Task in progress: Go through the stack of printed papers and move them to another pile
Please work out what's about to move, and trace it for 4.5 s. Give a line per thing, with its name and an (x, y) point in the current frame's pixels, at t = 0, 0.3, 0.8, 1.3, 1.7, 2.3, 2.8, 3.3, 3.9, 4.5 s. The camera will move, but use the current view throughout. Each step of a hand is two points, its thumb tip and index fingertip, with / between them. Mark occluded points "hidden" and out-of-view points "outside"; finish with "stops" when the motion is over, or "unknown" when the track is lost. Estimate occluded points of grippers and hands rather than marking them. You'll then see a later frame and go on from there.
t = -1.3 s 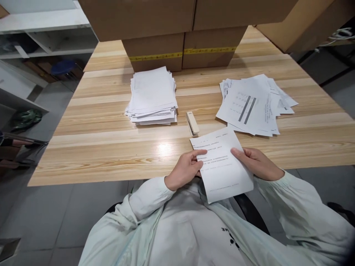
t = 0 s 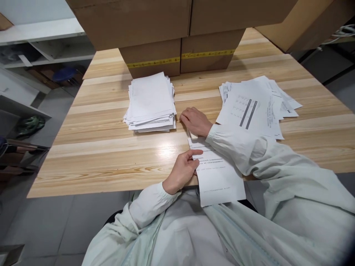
printed paper set with sparse text lines: (219, 171) (218, 174) (217, 175) (215, 179) (246, 131) (251, 109) stops
left hand: (201, 162)/(204, 153) (200, 162)/(203, 153) (200, 163)/(204, 153) (193, 179)/(203, 180) (196, 164)/(203, 155) (236, 115)/(219, 107) (241, 123)/(242, 110) (152, 115)/(152, 108) (153, 114)/(152, 104) (141, 106)/(141, 97)
right hand: (182, 115)/(181, 122) (179, 119)/(180, 123) (178, 121)/(179, 123) (226, 138)/(218, 132) (251, 124)/(263, 112) unknown

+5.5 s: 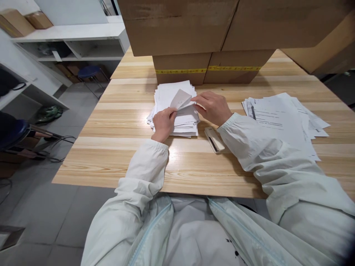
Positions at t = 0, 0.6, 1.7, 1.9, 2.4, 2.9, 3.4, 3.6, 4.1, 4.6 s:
white sheet with faint table print: (175, 101) (176, 100) (175, 100) (175, 100) (175, 99) (167, 76) (199, 138) (226, 155) (211, 176) (214, 185)
left hand: (174, 113)/(176, 112) (178, 113)/(177, 113) (188, 107)/(183, 110) (190, 109)/(185, 110) (186, 108)/(182, 108) (165, 95)/(168, 97) (221, 175)/(227, 175) (189, 169)/(175, 146) (198, 170)/(173, 143) (199, 175)/(171, 145)
right hand: (195, 104)/(190, 103) (190, 94)/(192, 106) (188, 99)/(192, 107) (187, 100)/(192, 107) (188, 101)/(192, 108) (191, 109)/(197, 108) (212, 144)/(210, 144) (236, 158)/(229, 152) (222, 180)/(247, 150) (226, 180)/(238, 147)

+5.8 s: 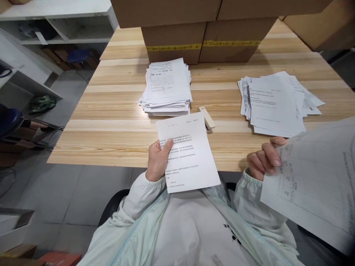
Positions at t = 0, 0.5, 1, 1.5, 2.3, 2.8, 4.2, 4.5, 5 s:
white sheet with faint table print: (313, 181) (307, 178) (202, 153) (238, 171) (220, 137) (215, 140) (233, 154) (235, 157) (236, 163)
printed sheet with short paragraphs: (187, 153) (186, 150) (172, 148) (227, 147) hidden hidden hidden hidden hidden
left hand: (175, 139)/(175, 138) (170, 136)/(176, 140) (171, 137)/(177, 150) (190, 164)/(191, 165) (193, 134)/(193, 128) (191, 115)/(192, 122) (227, 157)/(226, 146) (223, 157)/(224, 145) (222, 156)/(224, 145)
right hand: (284, 144)/(271, 139) (267, 144)/(252, 142) (219, 135)/(219, 141) (242, 150)/(228, 145) (220, 139)/(224, 137) (219, 141)/(222, 140) (241, 138)/(237, 141) (266, 122)/(263, 117) (193, 108)/(194, 114)

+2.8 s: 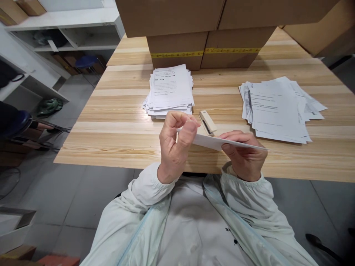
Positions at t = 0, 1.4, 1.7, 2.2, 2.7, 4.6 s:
white sheet with faint table print: (216, 143) (234, 157) (236, 161) (237, 167) (235, 168) (276, 103)
left hand: (194, 118)/(194, 125) (229, 160)/(228, 149) (225, 160)/(226, 148) (224, 159)/(226, 148) (223, 157)/(225, 147) (174, 101)/(176, 94)
right hand: (221, 143)/(224, 143) (243, 142)/(238, 144) (267, 126)/(264, 121) (195, 112)/(196, 118) (194, 115)/(193, 119) unknown

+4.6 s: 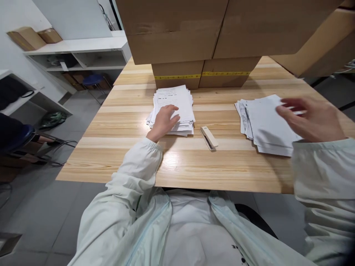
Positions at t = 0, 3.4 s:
printed sheet with bold headings: (174, 103) (147, 100)
left hand: (176, 118)/(178, 112) (134, 92)/(135, 105)

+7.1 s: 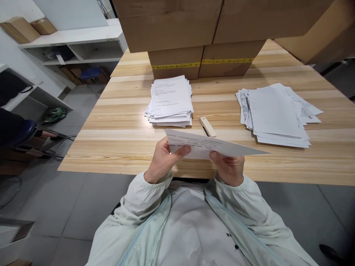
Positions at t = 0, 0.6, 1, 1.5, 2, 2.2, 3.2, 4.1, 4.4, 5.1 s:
printed sheet with bold headings: (206, 146) (209, 157) (235, 177) (240, 168) (239, 171) (237, 170) (234, 174) (236, 175) (264, 164) (277, 111)
left hand: (192, 145)/(188, 141) (195, 146)/(190, 138) (221, 171)/(215, 165) (222, 167)/(226, 158) (218, 165)/(224, 158) (216, 163)/(223, 156) (218, 163)/(221, 157) (223, 173)/(232, 170) (228, 180)/(249, 184) (183, 130)/(190, 125)
right hand: (208, 150)/(207, 148) (223, 154)/(223, 158) (240, 164)/(236, 157) (259, 153)/(255, 143) (198, 121)/(195, 125) (197, 120)/(196, 126) (194, 115)/(193, 120) (247, 132)/(241, 126) (292, 169)/(278, 182) (290, 120)/(293, 121)

